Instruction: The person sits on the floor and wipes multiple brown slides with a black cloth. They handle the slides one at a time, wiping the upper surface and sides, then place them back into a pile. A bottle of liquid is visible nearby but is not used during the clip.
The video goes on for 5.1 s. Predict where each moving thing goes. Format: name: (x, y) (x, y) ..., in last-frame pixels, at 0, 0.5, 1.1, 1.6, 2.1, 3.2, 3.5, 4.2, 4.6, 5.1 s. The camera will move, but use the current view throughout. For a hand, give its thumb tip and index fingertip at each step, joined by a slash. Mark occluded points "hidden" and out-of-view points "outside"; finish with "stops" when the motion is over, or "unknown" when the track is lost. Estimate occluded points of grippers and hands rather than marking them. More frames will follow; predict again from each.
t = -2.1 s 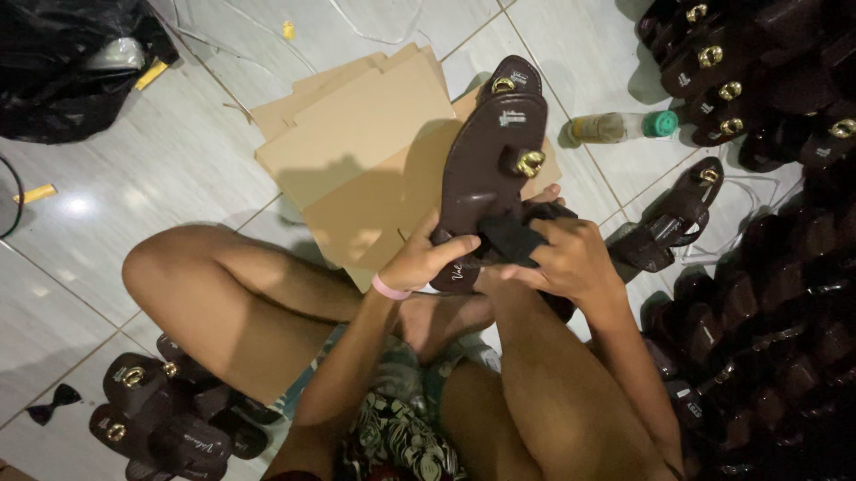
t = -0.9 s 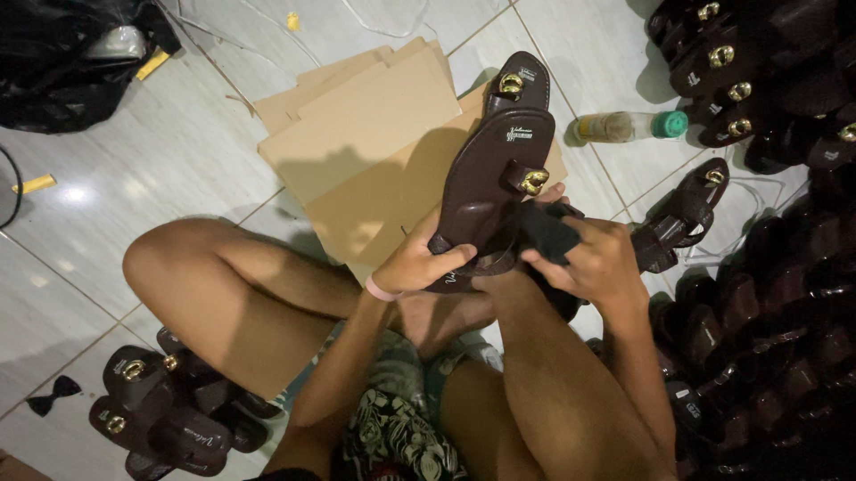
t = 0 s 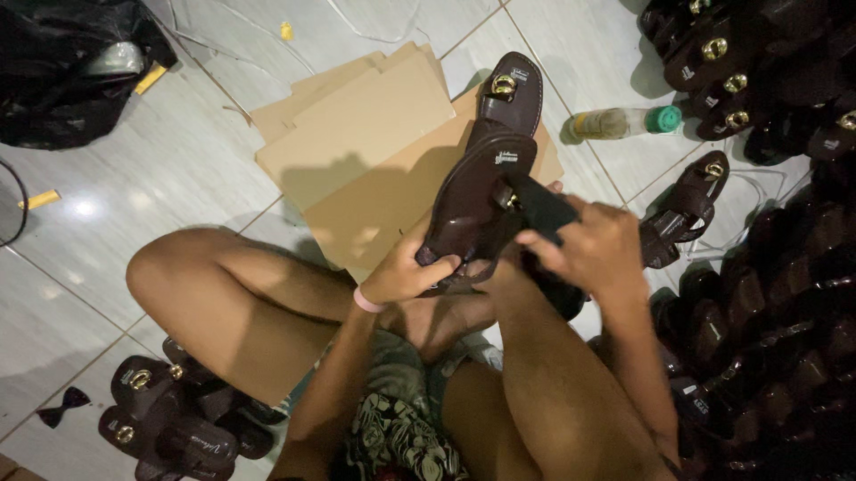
brown slide with gold toe ring: (477, 211) (455, 215) (433, 123) (307, 156) hidden hidden hidden hidden hidden hidden
brown slide with gold toe ring: (507, 110) (507, 110) (507, 110) (454, 146) hidden hidden hidden hidden hidden hidden
brown slide with gold toe ring: (685, 207) (685, 207) (685, 207) (685, 207) (685, 207) (337, 119) (397, 95) outside (497, 112) (461, 124)
brown slide with gold toe ring: hidden hidden hidden hidden hidden (319, 243) (364, 211) (382, 154) (459, 246) (456, 238)
black cloth: (551, 234) (565, 243) (579, 232) (581, 249) (573, 250) (599, 247) (591, 225) (592, 225) (592, 223) (572, 218)
left hand: (456, 262)/(459, 204) (431, 258)/(431, 216) (462, 198)/(419, 105) (349, 210)/(351, 157) (541, 218)/(556, 201) (339, 203)/(325, 134) (375, 136)/(376, 76) (381, 79)/outside (493, 176)/(461, 60) (460, 158)/(441, 113)
right hand: (516, 242)/(556, 228) (550, 241)/(588, 224) (621, 199)/(623, 186) (669, 206)/(689, 226) (623, 235)/(647, 222) (759, 261)/(755, 265) (704, 209)/(689, 210) (717, 229)/(686, 224) (681, 211)/(670, 215) (611, 115)/(653, 100)

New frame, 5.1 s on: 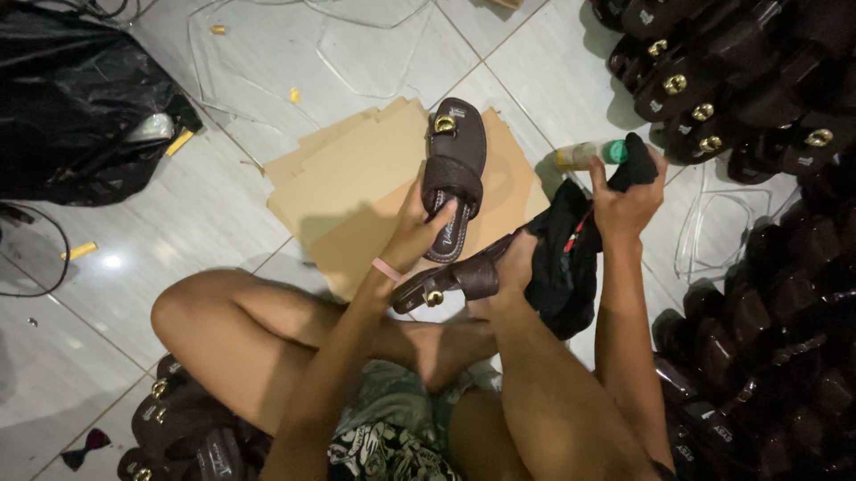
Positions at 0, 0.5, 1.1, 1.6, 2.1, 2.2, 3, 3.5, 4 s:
brown slide with gold toe ring: (453, 174) (453, 175) (453, 175) (453, 175) (464, 177) (466, 181) (469, 177) (462, 178) (456, 222)
brown slide with gold toe ring: (457, 278) (463, 280) (370, 320) (331, 211) (337, 221) stops
black cloth: (568, 254) (570, 253) (594, 242) (572, 250) (576, 236) (562, 238) (558, 245) (560, 242) (564, 238)
plastic bottle with green cap: (591, 156) (601, 158) (689, 174) (606, 162) stops
left hand: (457, 204)/(437, 164) (406, 320)/(411, 290) (340, 300)/(316, 276) (390, 202)/(376, 166) (481, 253)/(429, 198) (486, 258)/(431, 203) (458, 265)/(434, 208) (480, 276)/(433, 186) (464, 292)/(479, 257)
right hand: (595, 157)/(632, 142) (627, 141)/(645, 149) (743, 189)/(714, 162) (629, 161)/(643, 157) (569, 230)/(568, 231) (517, 262)/(528, 254) (508, 293)/(506, 281) (508, 284)/(517, 276) (521, 253)/(523, 240)

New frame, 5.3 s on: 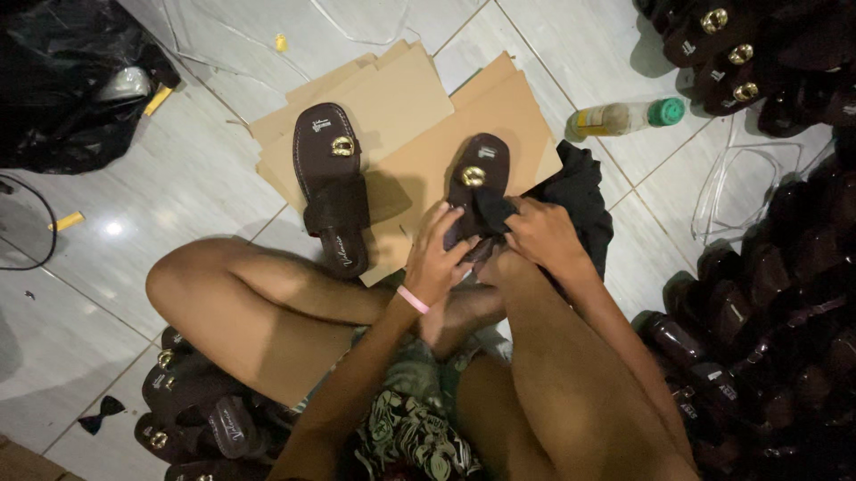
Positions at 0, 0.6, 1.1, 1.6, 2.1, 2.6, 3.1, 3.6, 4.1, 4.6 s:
brown slide with gold toe ring: (476, 194) (476, 150) stops
brown slide with gold toe ring: (332, 190) (332, 190) (416, 153) (429, 149) (428, 144) (425, 139) (434, 145) stops
black cloth: (568, 200) (574, 194) (573, 195) (581, 203) (576, 200) (572, 197) (573, 195) (570, 187) (577, 184) (577, 182)
left hand: (468, 265)/(475, 242) (452, 205)/(443, 166) (418, 196)/(401, 169) (425, 209)/(411, 175) (423, 198)/(405, 166) (422, 203)/(418, 172) (436, 215)/(442, 189) (467, 223)/(458, 194) (470, 218)/(458, 188) (472, 217)/(458, 190)
right hand: (510, 234)/(506, 214) (552, 212)/(548, 186) (508, 232)/(501, 214) (489, 236)/(494, 223) (505, 255)/(499, 240) (463, 210)/(470, 208) (514, 250)/(520, 237) (448, 185)/(471, 180) (455, 187)/(480, 181) (455, 181)/(480, 177)

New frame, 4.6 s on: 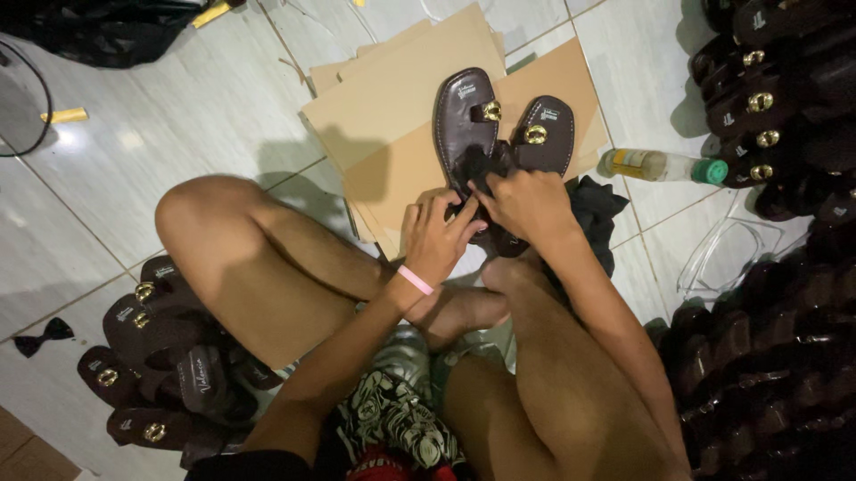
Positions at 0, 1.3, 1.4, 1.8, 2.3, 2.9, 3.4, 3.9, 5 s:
brown slide with gold toe ring: (539, 148) (539, 148) (539, 148) (541, 176) (537, 173) (155, 347) (164, 361) (193, 342) hidden
brown slide with gold toe ring: (469, 147) (445, 141) (441, 137) (435, 133) (434, 132) (79, 376) hidden hidden hidden
black cloth: (591, 218) (593, 286) (595, 285) (597, 269) (595, 268) (589, 270) (629, 270) stops
bunch of brown slides: (178, 341) (178, 341) (178, 341) (178, 341) (178, 341) (178, 341) (178, 341) (225, 323) (237, 96)
brown slide with gold toe ring: (118, 379) (118, 379) (118, 379) (118, 379) (118, 379) (118, 379) (118, 379) (118, 379) (91, 277)
small black bow: (43, 337) (43, 337) (43, 337) (43, 337) (43, 337) (43, 337) (43, 337) (43, 337) (6, 274)
left hand: (482, 225)/(476, 196) (500, 206)/(483, 142) (509, 226)/(509, 158) (502, 208)/(497, 159) (475, 213)/(492, 167) (174, 390)/(159, 354) (165, 338)/(104, 333) (300, 344)/(198, 352) (159, 215)/(59, 264)
right hand: (473, 186)/(497, 189) (604, 300)/(613, 315) (615, 298)/(627, 312) (542, 265)/(553, 274) (520, 264)/(529, 261) (586, 282)/(606, 292) (559, 260)/(547, 231) (600, 210)/(591, 189) (586, 211)/(572, 194)

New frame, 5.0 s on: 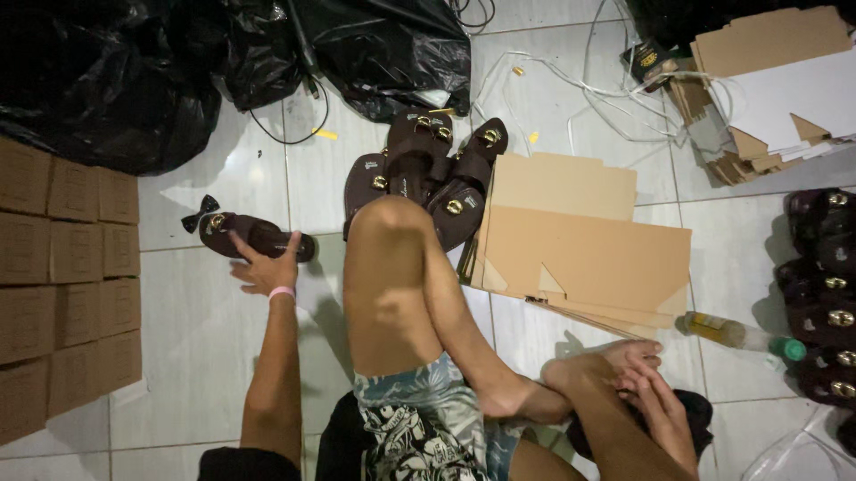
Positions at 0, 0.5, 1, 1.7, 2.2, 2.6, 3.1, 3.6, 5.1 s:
black cloth: (682, 421) (682, 421) (682, 421) (682, 421) (688, 448) (654, 442) (690, 449) (728, 469) (646, 408)
plastic bottle with green cap: (740, 335) (740, 335) (740, 335) (740, 335) (740, 335) (740, 335) (740, 335) (740, 335) (674, 335)
bunch of brown slides: (421, 174) (421, 174) (421, 174) (411, 149) (408, 138) (484, 148) stops
brown slide with gold toe ring: (254, 238) (293, 129) (522, 154) stops
left hand: (302, 225)/(222, 225) (269, 147)/(260, 117) (466, 217)/(441, 160) (437, 164)/(426, 134) (434, 165)/(411, 121) (563, 391)/(583, 352) (629, 446)/(670, 418) (620, 435)/(646, 422) (601, 290)/(605, 282)
right hand: (644, 380)/(632, 360) (641, 385)/(631, 364) (629, 380)/(616, 358) (592, 362)/(585, 346) (619, 424)/(640, 417) (633, 463)/(636, 464) (612, 471)/(629, 477) outside (644, 327)/(663, 327)

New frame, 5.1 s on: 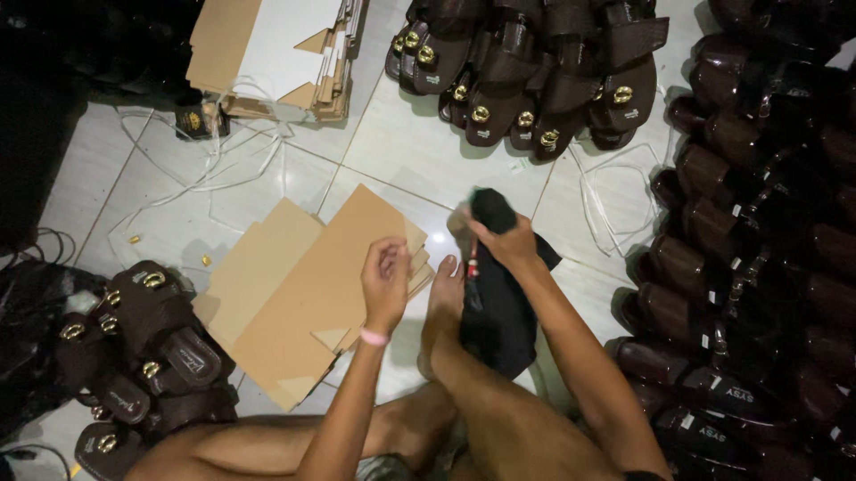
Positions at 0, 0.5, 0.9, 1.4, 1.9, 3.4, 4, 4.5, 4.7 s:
black cloth: (502, 294) (554, 310) (605, 330) (586, 296) (592, 288) (565, 281) (547, 283) (558, 280) (576, 276)
plastic bottle with green cap: (468, 220) (662, 319) (744, 395) (626, 216) (620, 198) (642, 206) stops
brown slide with gold toe ring: (502, 83) (496, 88) (496, 71) (468, 195) (469, 287) (376, 279) (376, 277) (381, 273) (384, 272)
brown slide with gold toe ring: hidden hidden hidden (494, 55) (512, 209) (525, 211) stops
left hand: (407, 252)/(404, 243) (490, 128)/(470, 113) (487, 125)/(473, 109) (446, 255)/(441, 232) (444, 324)/(436, 291) (375, 219)/(359, 209) (374, 209)/(360, 204) stops
right hand: (469, 224)/(476, 208) (715, 313)/(695, 300) (757, 377)/(728, 347) (645, 227)/(663, 214) (639, 202)/(650, 205) (483, 314)/(492, 300) (466, 332)/(475, 319) (492, 331)/(505, 319) (541, 326)/(549, 314)

